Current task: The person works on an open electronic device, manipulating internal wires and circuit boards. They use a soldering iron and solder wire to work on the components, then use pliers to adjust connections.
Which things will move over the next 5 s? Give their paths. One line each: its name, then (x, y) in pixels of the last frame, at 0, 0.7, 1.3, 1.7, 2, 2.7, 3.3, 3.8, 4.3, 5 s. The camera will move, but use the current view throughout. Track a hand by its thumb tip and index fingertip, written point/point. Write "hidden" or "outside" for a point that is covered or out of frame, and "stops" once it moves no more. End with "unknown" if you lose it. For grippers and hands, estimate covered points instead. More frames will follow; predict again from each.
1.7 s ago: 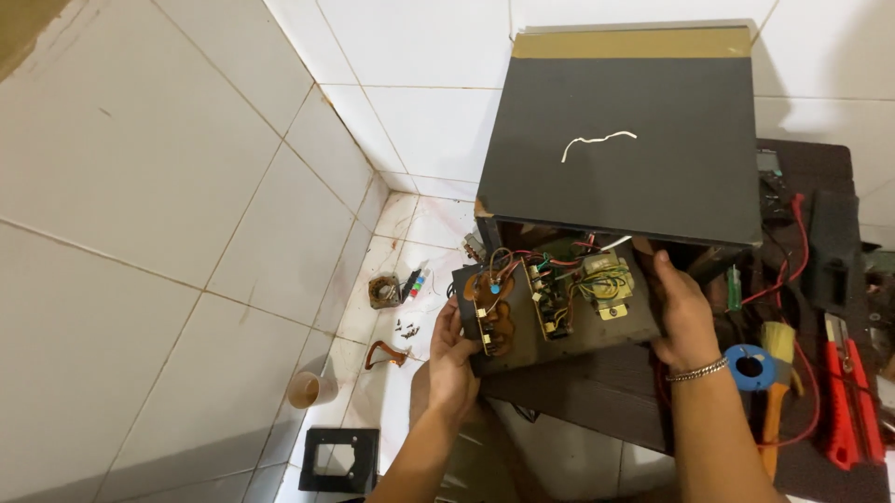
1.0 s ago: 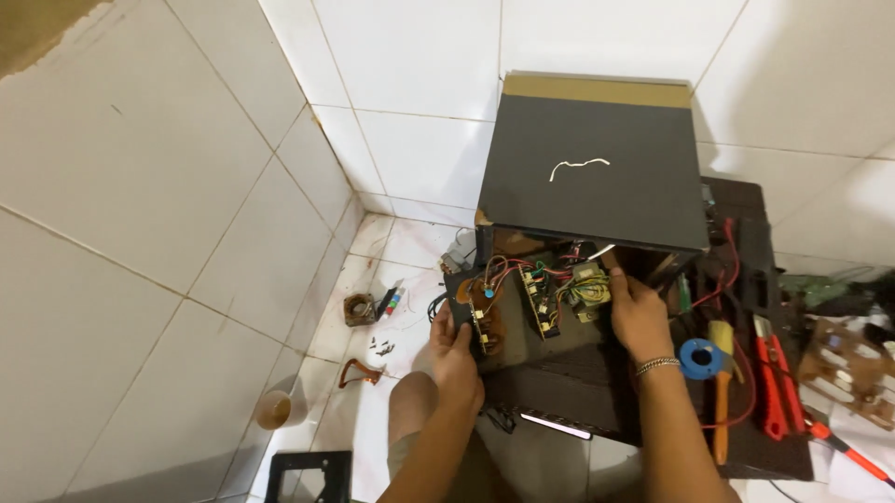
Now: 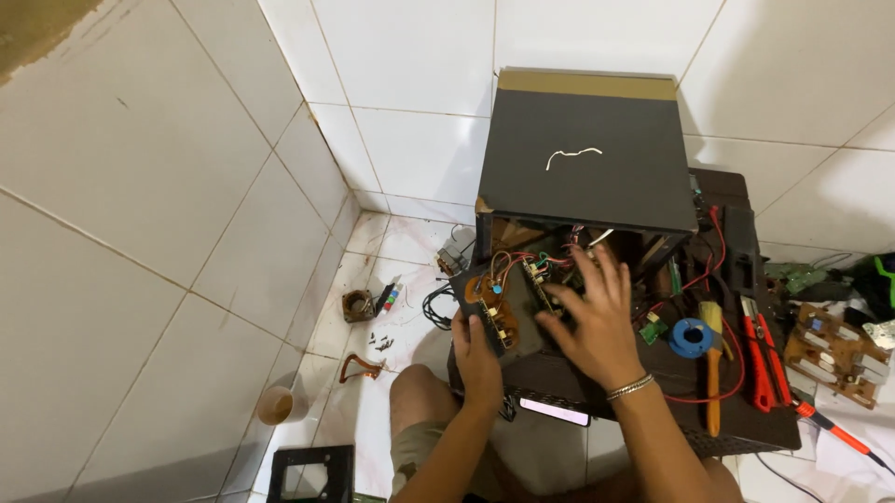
black panel with circuit boards and transformer: (538, 296) (535, 297) (538, 298) (542, 299) (541, 299) (559, 287) (561, 287) (567, 285) (559, 287) (568, 286)
left hand: (472, 322)/(473, 305) (484, 329)/(472, 301) (480, 325)/(469, 300) (478, 328)/(473, 305) (476, 326)/(479, 325) (538, 313)/(513, 306) (541, 314)/(523, 307) (531, 328)/(535, 333) (530, 333)/(534, 334) (555, 359)/(560, 361)
right hand: (538, 317)/(548, 292) (546, 305)/(553, 287) (587, 295)/(617, 256) (577, 297)/(610, 255) (578, 281)/(604, 248) (602, 247)/(601, 234) (610, 287)/(620, 259) (617, 305)/(628, 284) (603, 274)/(614, 277) (762, 351)/(749, 331)

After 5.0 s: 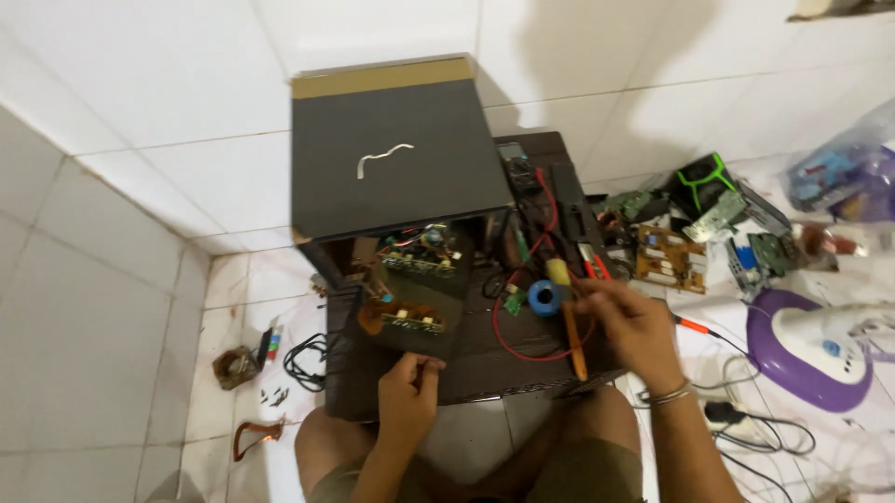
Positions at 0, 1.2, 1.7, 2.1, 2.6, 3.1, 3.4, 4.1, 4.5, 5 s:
orange soldering iron: (678, 320) (690, 319) (717, 319) (722, 235) (632, 238) (638, 261) (624, 258) (591, 333) (580, 331) (576, 326)
blue solder wire spool: (544, 296) (544, 296) (544, 296) (544, 296) (544, 296) (555, 300) (535, 338) (536, 382) (524, 390) (478, 404)
left hand: (434, 368)/(439, 368) (416, 421)/(430, 404) (462, 384)/(464, 368) (468, 383)/(474, 368) (524, 418)/(521, 390) (555, 316)/(552, 287) (550, 351)/(527, 317) (547, 404)/(538, 367) (537, 405)/(523, 367) (475, 403)/(474, 396)
right hand: (598, 302)/(584, 286) (707, 315)/(702, 320) (732, 321)/(731, 323) (751, 237)/(730, 223) (632, 249)/(630, 226) (612, 278)/(627, 252) (603, 278)/(613, 258) (567, 358)/(591, 335) (547, 359)/(577, 335) (576, 353)/(575, 326)

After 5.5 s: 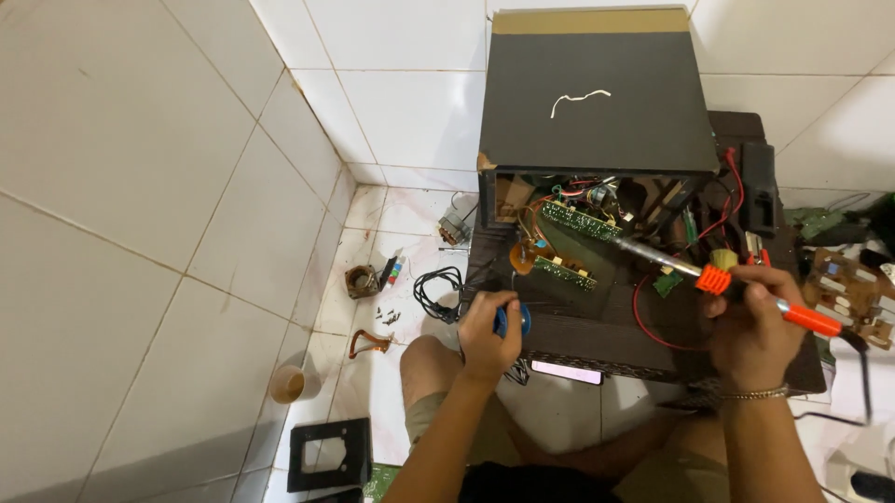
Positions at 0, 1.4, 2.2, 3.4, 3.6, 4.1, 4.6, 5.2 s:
orange soldering iron: (736, 289) (707, 276) (696, 276) (635, 333) (640, 329) (642, 317) (646, 315) (650, 320)
right hand: (757, 289)/(747, 277) (734, 293)/(718, 289) (728, 290)/(712, 288) (645, 339)/(649, 319) (642, 338)/(646, 319) (642, 339)/(648, 319) (634, 339)/(641, 320) (634, 341)/(639, 321)

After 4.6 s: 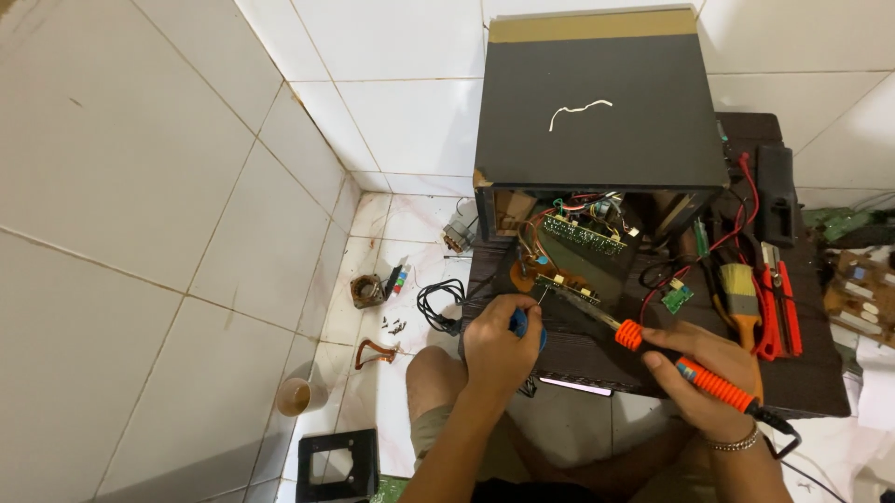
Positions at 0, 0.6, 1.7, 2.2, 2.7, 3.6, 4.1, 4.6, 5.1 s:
orange soldering iron: (649, 345) (651, 348) hidden outside (881, 374) (855, 365) stops
blue solder wire spool: (527, 327) (526, 327) (493, 309) (489, 329) (486, 348) (493, 321) (502, 319) (497, 313) (505, 317)
left hand: (532, 310)/(530, 307) (530, 310)/(529, 304) (515, 301)/(498, 289) unknown

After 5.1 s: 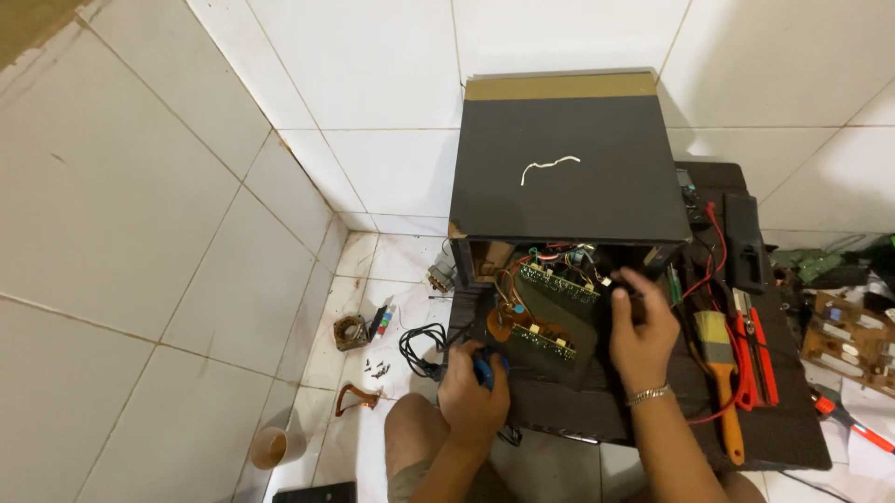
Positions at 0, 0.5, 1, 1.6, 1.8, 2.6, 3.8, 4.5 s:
blue solder wire spool: (488, 366) (488, 371) (488, 370) (486, 367) (467, 346) (506, 182) stops
left hand: (494, 356)/(480, 341) (495, 359)/(483, 344) (493, 360)/(481, 347) (487, 358)/(474, 346) (466, 329)/(456, 323) (475, 317)/(476, 318) (484, 285)/(499, 307) (463, 287)/(479, 300)
right hand: (619, 292)/(626, 269) (599, 299)/(617, 274) (589, 295)/(598, 285) (615, 296)/(612, 282) (637, 288)/(626, 279) (616, 290)/(622, 285) (613, 302)/(610, 294) (603, 344)/(601, 340)

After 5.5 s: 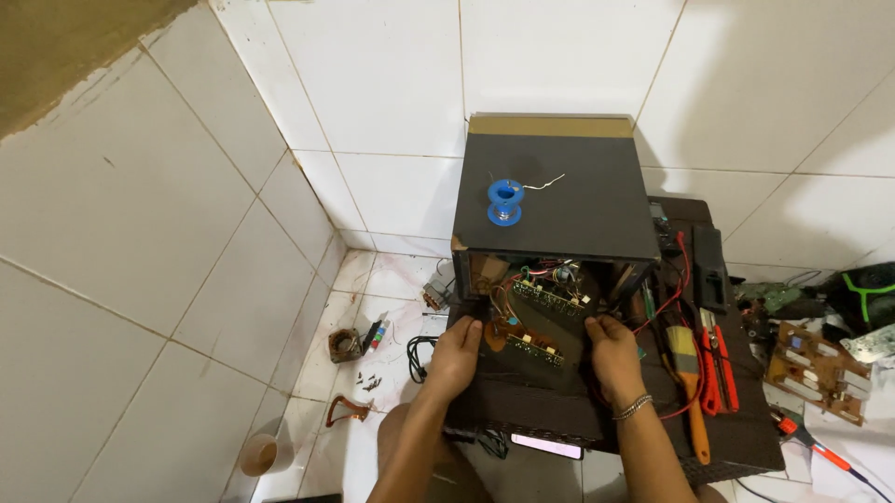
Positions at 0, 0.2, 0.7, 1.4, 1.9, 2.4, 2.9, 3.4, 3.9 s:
left hand: (479, 323)/(483, 327) (477, 321)/(482, 337) (476, 320)/(477, 340) (505, 345)/(491, 338) stops
right hand: (583, 318)/(587, 320) (581, 319)/(588, 321) (610, 307)/(597, 284) (608, 305)/(585, 275) (580, 300)/(583, 293) (579, 293)/(585, 288) stops

